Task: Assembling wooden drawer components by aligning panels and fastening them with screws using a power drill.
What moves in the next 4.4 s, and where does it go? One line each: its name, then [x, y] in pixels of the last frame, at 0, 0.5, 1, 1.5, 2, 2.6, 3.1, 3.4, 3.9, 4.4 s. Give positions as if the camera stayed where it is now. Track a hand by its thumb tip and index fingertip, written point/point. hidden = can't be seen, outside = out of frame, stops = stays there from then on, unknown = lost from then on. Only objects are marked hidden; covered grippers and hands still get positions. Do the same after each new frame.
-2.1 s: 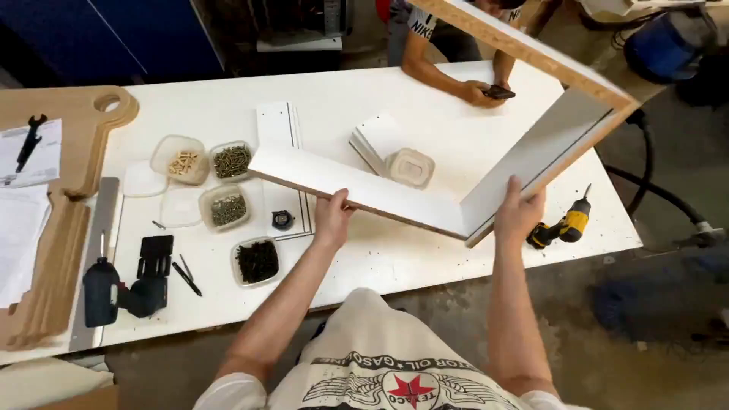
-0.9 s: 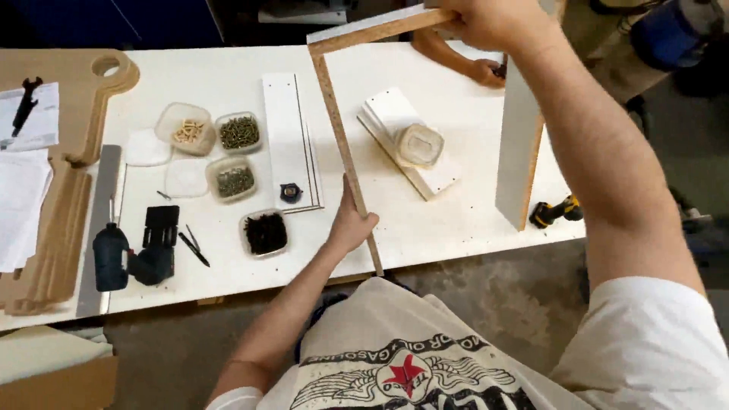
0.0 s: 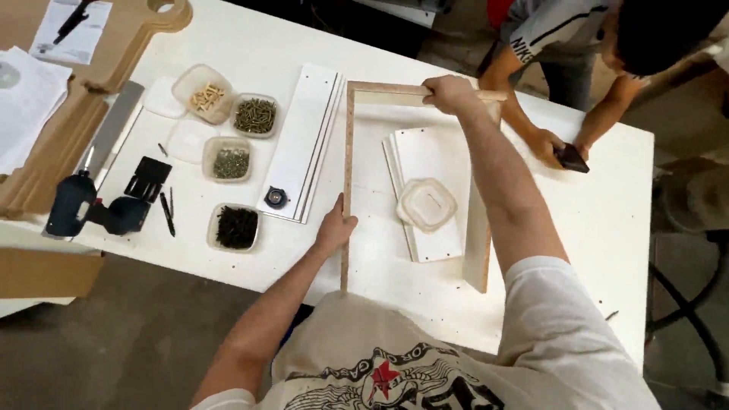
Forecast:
three-sided wooden drawer frame: [416, 177] [414, 175] [414, 171] [422, 190] stops
white drawer panel with corner holes: [431, 191] [431, 191] [431, 191] [422, 188] [416, 179] [419, 186] [379, 180] [367, 195] [345, 271] [256, 278]
stack of clear plastic lids: [427, 205] [427, 205] [427, 205] [423, 200] [417, 189] [435, 182] [417, 180] stops
left hand: [352, 218]/[341, 193] [360, 203]/[348, 185] [390, 216]/[378, 190] [426, 227]/[409, 218] [402, 221]/[388, 215] [404, 214]/[383, 208] [357, 239]/[351, 233] [339, 269]/[335, 250] [319, 313]/[314, 290] [305, 271]/[302, 293]
right hand: [426, 99]/[426, 95] [414, 104]/[415, 98] [452, 171]/[467, 174] [431, 212]/[444, 221] [427, 203]/[434, 203] [449, 190]/[452, 186] [428, 187]/[445, 186] [436, 189]/[432, 189] [361, 280]/[356, 281] [203, 384]/[211, 352]

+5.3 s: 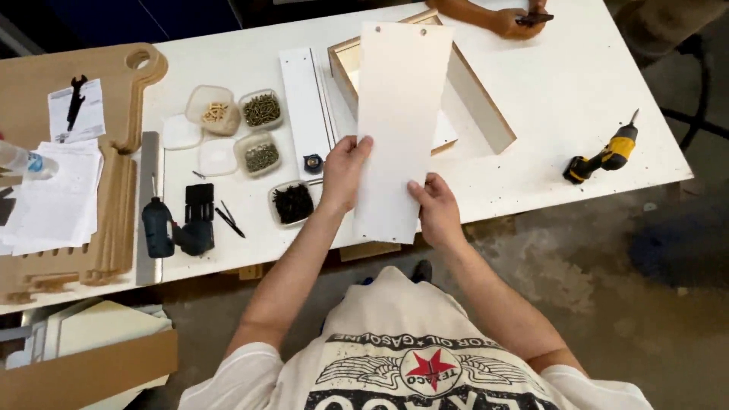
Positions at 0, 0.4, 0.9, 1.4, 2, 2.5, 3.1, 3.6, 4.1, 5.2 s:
white drawer panel with corner holes: [395, 134] [401, 139] [447, 200] [437, 209] [435, 209] [437, 210] [433, 206] stops
left hand: [367, 139]/[367, 143] [377, 141]/[379, 137] [421, 222]/[407, 177] [401, 248]/[399, 205] [402, 242]/[395, 208] [298, 212]/[299, 205] [299, 214]/[298, 210] [291, 201]/[291, 191] [291, 208]/[289, 207] [352, 191]/[350, 188]
right hand: [411, 185]/[413, 179] [420, 174]/[421, 175] [453, 201]/[457, 194] [446, 210]/[445, 213] [444, 210]/[442, 229] [417, 225]/[421, 236] [414, 222]/[418, 230] [413, 222]/[418, 231] [406, 225]/[413, 233] [384, 215]/[383, 207]

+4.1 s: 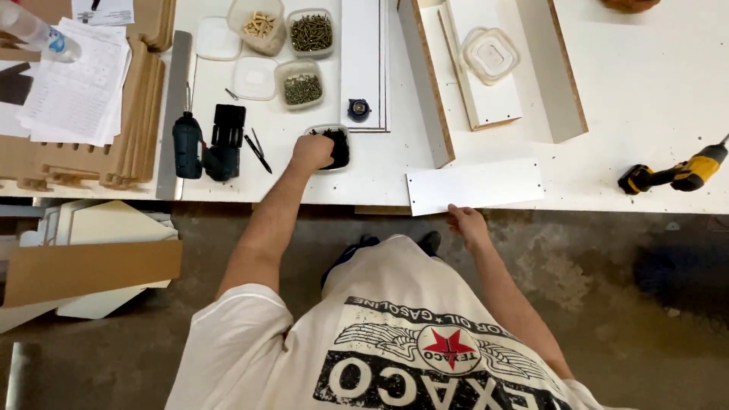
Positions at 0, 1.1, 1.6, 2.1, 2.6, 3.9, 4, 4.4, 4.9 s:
white drawer panel with corner holes: [475, 187] [478, 186] [478, 186] [480, 181] [482, 182] stops
black screw: hidden hidden [518, 177] [543, 162] stops
black screw: hidden [400, 164] [488, 183] [464, 190] [467, 189] [516, 197] [519, 197] [523, 182] [549, 183]
left hand: [330, 158]/[327, 156] [403, 158]/[401, 154] [492, 182]/[484, 181] [467, 190]/[460, 191] [470, 189]/[462, 190] [516, 201]/[510, 200] [520, 202]/[514, 200] [526, 185]/[519, 188] [510, 191]/[507, 196]
right hand: [449, 205]/[452, 213] [435, 192]/[436, 184] [526, 181]/[525, 176] [547, 164]/[546, 159] [544, 162]/[544, 163] [523, 201]/[517, 197] [526, 202]/[521, 198] [523, 199]/[526, 191] [551, 185]/[551, 181]

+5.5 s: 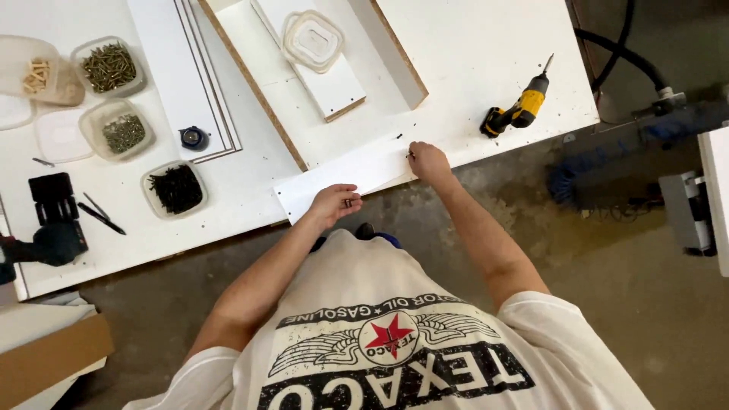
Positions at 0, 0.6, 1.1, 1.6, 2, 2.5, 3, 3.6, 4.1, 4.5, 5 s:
black screw: hidden hidden [315, 202] [283, 195] stops
left hand: [352, 193]/[353, 188] [338, 196]/[340, 191] [311, 195]/[312, 192] [273, 210]/[278, 210] [276, 220]/[277, 212] [287, 224]/[292, 216] [279, 226]/[282, 215] [272, 226]/[267, 220] [291, 223]/[292, 223] [293, 221]/[297, 219] [302, 224]/[301, 223]
right hand: [410, 156]/[412, 155] [408, 152]/[419, 158] [320, 207]/[314, 198] [284, 199]/[281, 194] [279, 194]/[282, 190] [274, 194]/[288, 192] [273, 199]/[282, 197] [291, 215]/[290, 211] [285, 214]/[294, 206] [286, 215]/[294, 210] [330, 220]/[317, 187]

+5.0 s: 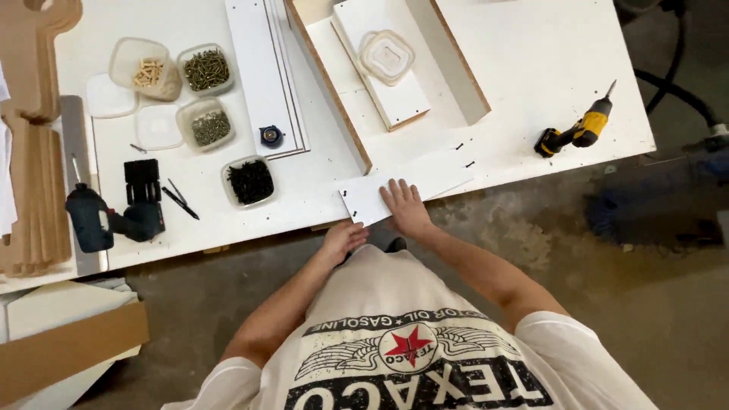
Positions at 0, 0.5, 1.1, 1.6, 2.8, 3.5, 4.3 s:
white drawer panel with corner holes: [404, 184] [466, 156] [440, 162] [434, 146] [430, 156] [432, 146] [435, 144]
black screw: [459, 146] [502, 97] [490, 119] [481, 134] [476, 147] [476, 139] [476, 139]
black screw: [469, 164] [514, 128] [489, 148] [488, 129] [483, 145] [480, 138] [480, 138]
black screw: [344, 192] hidden hidden hidden [364, 200] [359, 187] [359, 187]
black screw: [354, 213] hidden hidden hidden [364, 198] [359, 191] [359, 191]
left hand: [364, 223]/[360, 223] [422, 213]/[417, 191] [392, 198]/[401, 180] [393, 168]/[395, 164] [377, 184]/[363, 178] [393, 166]/[382, 147] [471, 134]/[473, 125]
right hand: [391, 221]/[382, 189] [460, 167]/[462, 169] [456, 150]/[457, 159] [460, 130]/[463, 142] [477, 140]/[482, 133] [469, 148]/[476, 156] [444, 128]/[472, 131]

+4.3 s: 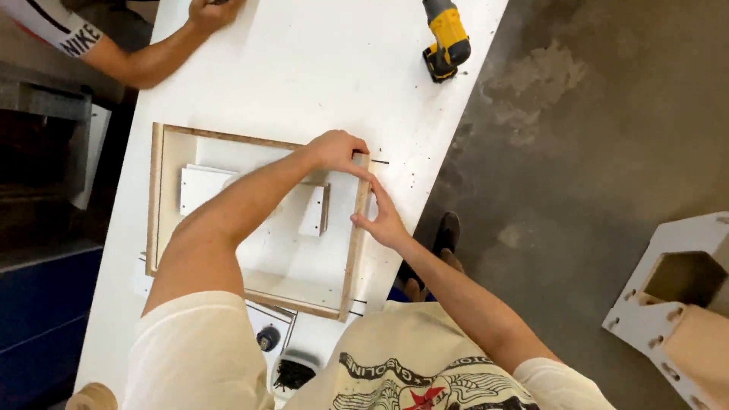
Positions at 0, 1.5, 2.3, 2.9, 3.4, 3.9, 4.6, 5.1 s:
yellow and black power drill: [447, 38] [448, 46] [456, 187] [452, 190] [455, 176] [449, 181] [444, 181] [443, 179]
right hand: [347, 216]/[370, 173] [432, 51]/[445, 33] [438, 189]/[446, 198] [434, 192]/[443, 200] [437, 183]/[447, 189] [432, 183]/[442, 191] [426, 184]/[437, 192] [425, 183]/[436, 192]

